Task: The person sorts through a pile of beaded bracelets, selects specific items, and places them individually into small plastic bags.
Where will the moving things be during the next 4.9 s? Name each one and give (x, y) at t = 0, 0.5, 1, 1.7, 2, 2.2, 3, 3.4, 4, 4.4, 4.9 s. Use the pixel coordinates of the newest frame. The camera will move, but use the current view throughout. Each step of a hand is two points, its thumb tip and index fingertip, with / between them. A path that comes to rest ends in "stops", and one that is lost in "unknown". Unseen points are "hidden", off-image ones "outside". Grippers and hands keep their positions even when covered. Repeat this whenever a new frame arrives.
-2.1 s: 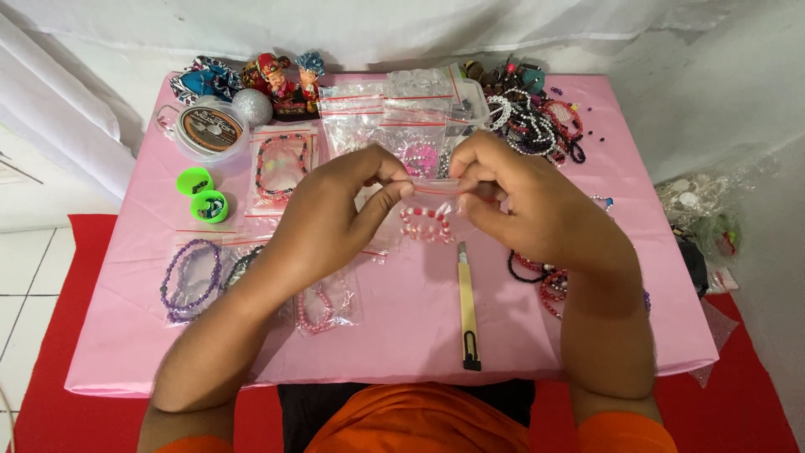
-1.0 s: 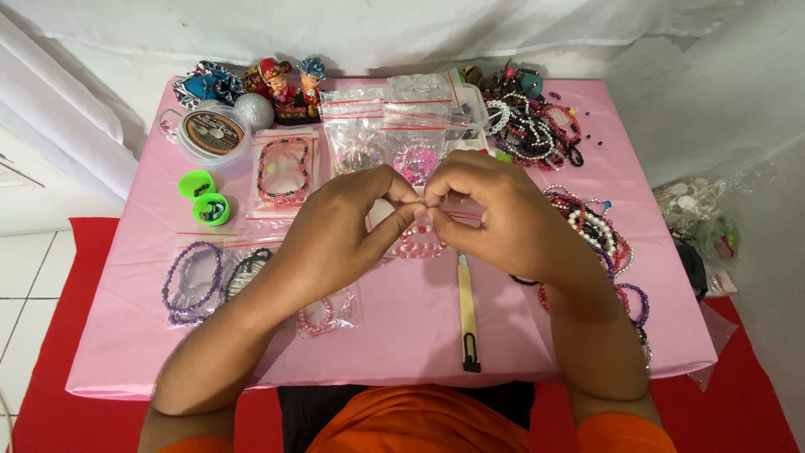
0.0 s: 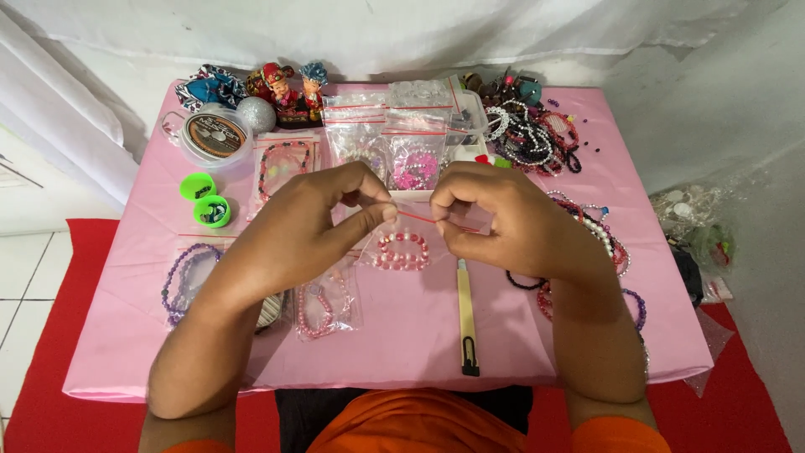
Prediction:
zip bag with pink and red bead bracelets: (404, 242) (393, 231) (402, 214) (410, 184) (328, 137) (249, 101) (286, 174) stops
clear zip bag with red strip: hidden hidden hidden hidden hidden hidden hidden hidden (377, 213) (433, 210) (422, 175)
left hand: (392, 212)/(388, 214) (364, 195)/(362, 198) (375, 178)/(377, 179) (391, 207)/(386, 205) (305, 149)/(304, 126) (251, 130)/(239, 109) (292, 152)/(270, 124) (302, 149)/(305, 127) (378, 209)/(385, 184) (377, 199)/(391, 180) (385, 184)/(382, 182)
right hand: (445, 227)/(449, 228) (471, 217)/(472, 226) (428, 201)/(425, 206) (428, 198)/(418, 143) (441, 175)/(436, 142) (439, 173)/(433, 162) (431, 180)/(427, 176) (407, 211)/(392, 191) (394, 221)/(395, 222) (462, 186)/(444, 180) (459, 180)/(455, 157)

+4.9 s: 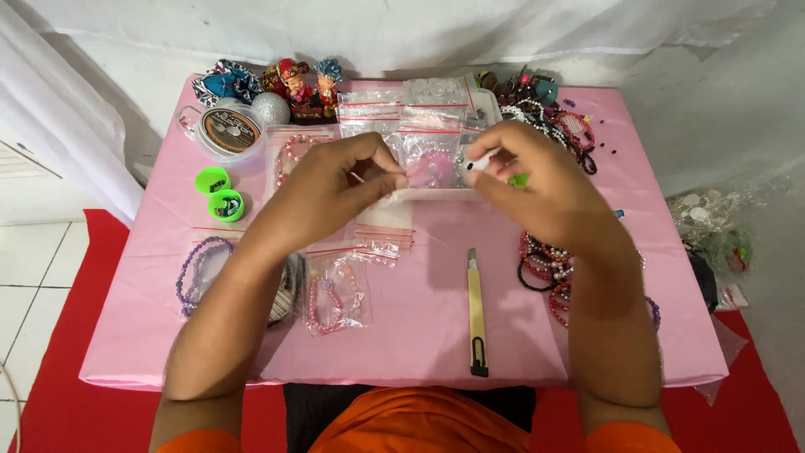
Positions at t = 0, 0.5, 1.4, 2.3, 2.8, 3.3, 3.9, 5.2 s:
clear zip bag with red strip: (436, 174) (463, 225) (420, 220) (427, 209) (434, 250) (446, 268) (440, 267) (436, 302)
left hand: (399, 182)/(396, 180) (403, 200)/(407, 196) (413, 225)/(425, 201) (399, 229)/(401, 205) (405, 253)/(400, 253) (412, 258)/(416, 252) (401, 244)/(407, 246) (436, 305)/(446, 262)
right hand: (475, 179)/(470, 156) (468, 186)/(462, 193) (447, 195)/(453, 195) (479, 199)/(480, 201) (474, 275)/(469, 257) (470, 281)/(478, 276) (491, 282)/(465, 264) (440, 299)/(437, 276)

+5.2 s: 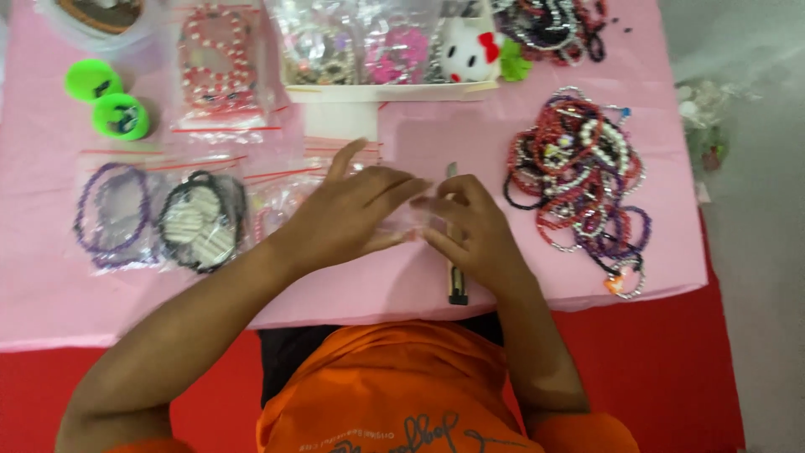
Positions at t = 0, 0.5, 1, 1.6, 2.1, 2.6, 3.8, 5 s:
clear zip bag with red strip: (413, 226) (395, 214) stops
tangled bunch of bead bracelets: (576, 164) (576, 164) (573, 149) (648, 136) (577, 164) (577, 164) (577, 164) (610, 139)
silver bracelet with orange charm: (623, 279) (623, 279) (623, 279) (623, 279) (623, 279) (623, 279) (610, 252) (616, 202)
left hand: (414, 237)/(425, 185) (401, 217)/(408, 160) (392, 194)/(400, 175) (389, 201)/(397, 189) (388, 201)/(396, 190) (389, 202)/(395, 191) (387, 203)/(391, 192) (383, 192)/(396, 178)
right hand: (419, 229)/(414, 202) (580, 208)/(634, 152) (580, 192)/(592, 154) (678, 154)/(667, 107) (663, 253)/(670, 265) (634, 250)/(629, 252) (623, 255)/(625, 259) (703, 97)/(688, 100)

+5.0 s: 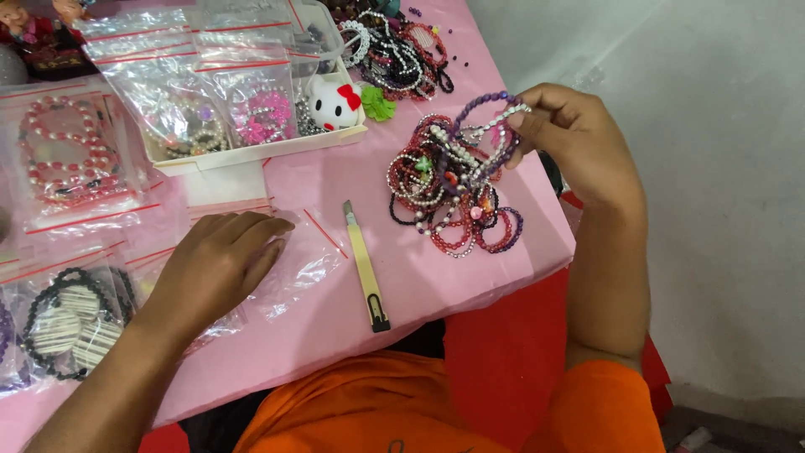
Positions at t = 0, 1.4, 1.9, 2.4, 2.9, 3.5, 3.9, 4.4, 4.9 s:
red bead bracelet: hidden hidden hidden hidden hidden (460, 172) (420, 189) (315, 210) (295, 226)
tangled bunch of bead bracelets: (455, 157) (430, 166) (474, 132) (439, 160) stops
left hand: (277, 243)/(287, 227) (271, 227)/(279, 219) (274, 229)/(282, 222) (274, 228)/(280, 221) (272, 227)/(280, 221) (276, 232)/(282, 223) (279, 244)/(288, 222) (261, 230)/(272, 226) (270, 230)/(290, 233)
right hand: (507, 115)/(500, 119) (429, 178)/(430, 164) (510, 108)/(513, 88) (458, 143)/(459, 124) (441, 220)/(437, 213) (489, 144)/(480, 134) (427, 171)/(416, 163) (331, 176)/(323, 177) (325, 186)/(314, 190)

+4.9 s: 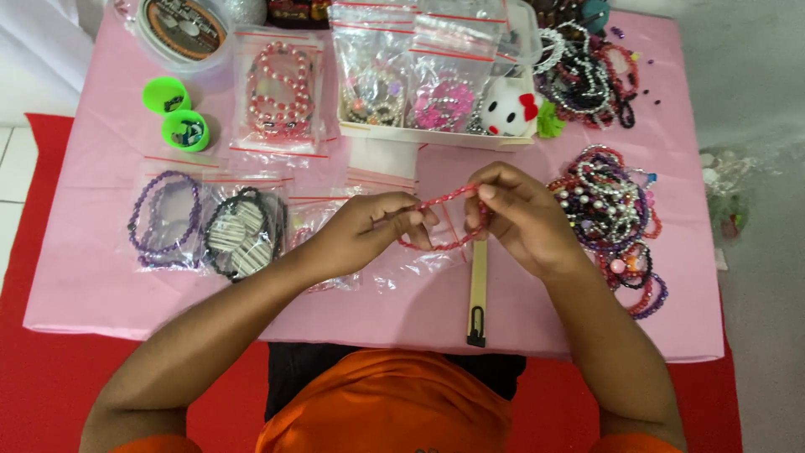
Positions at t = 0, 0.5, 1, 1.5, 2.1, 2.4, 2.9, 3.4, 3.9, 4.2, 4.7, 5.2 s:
red bead bracelet: (443, 219) (445, 220) (421, 249) (425, 237) (426, 243) (429, 245) (430, 248) (423, 250) (422, 252) (422, 242) (451, 227) (486, 192)
left hand: (422, 215)/(436, 224) (417, 215)/(439, 234) (420, 238)/(425, 250) (421, 227)/(425, 198) (424, 221)/(424, 219) (425, 220)/(422, 219) (422, 223)/(422, 218) (424, 226)/(423, 217) (425, 226)/(423, 220) (423, 225)/(418, 214) (417, 209)/(412, 194) (409, 229)/(424, 202)
right hand: (485, 190)/(470, 191) (484, 190)/(470, 195) (428, 245)/(422, 224) (437, 236)/(435, 221) (432, 241)/(435, 221) (433, 239)/(435, 221) (438, 226)/(432, 226) (438, 237)/(437, 241) (436, 240)/(436, 246) (425, 239)/(433, 199) (433, 216)/(431, 213) (475, 177)/(477, 174)

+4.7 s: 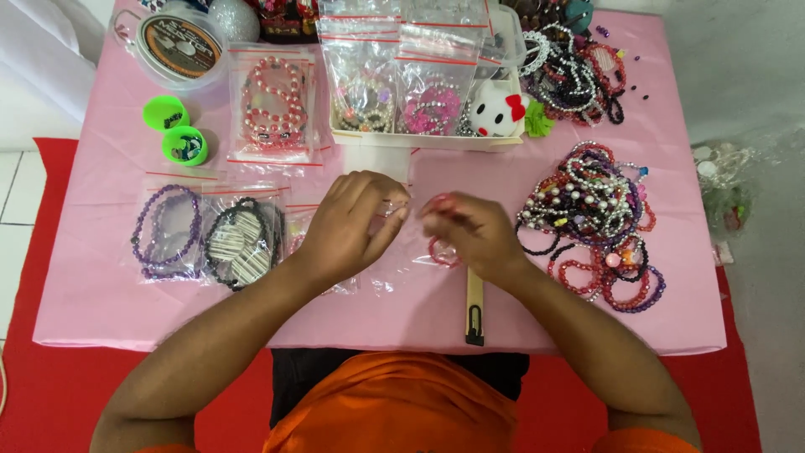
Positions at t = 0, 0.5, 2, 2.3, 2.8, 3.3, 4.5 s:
clear zip bag with red strip: (409, 254) (409, 254) (415, 228) (415, 232) (424, 229) (422, 236) (414, 228)
red bead bracelet: (441, 229) (475, 193) (457, 207) (458, 219) (454, 212) (438, 221) (414, 224)
left hand: (407, 212)/(402, 198) (403, 233)/(417, 206) (413, 229)/(402, 222) (414, 231)/(399, 224) (419, 241)/(419, 230) (423, 233)/(424, 228) (412, 216)/(410, 223)
right hand: (423, 218)/(421, 216) (464, 179)/(466, 176) (506, 211)/(457, 224) (493, 218)/(461, 233) (491, 214)/(456, 226) (444, 212)/(437, 221) (438, 182)/(416, 180)

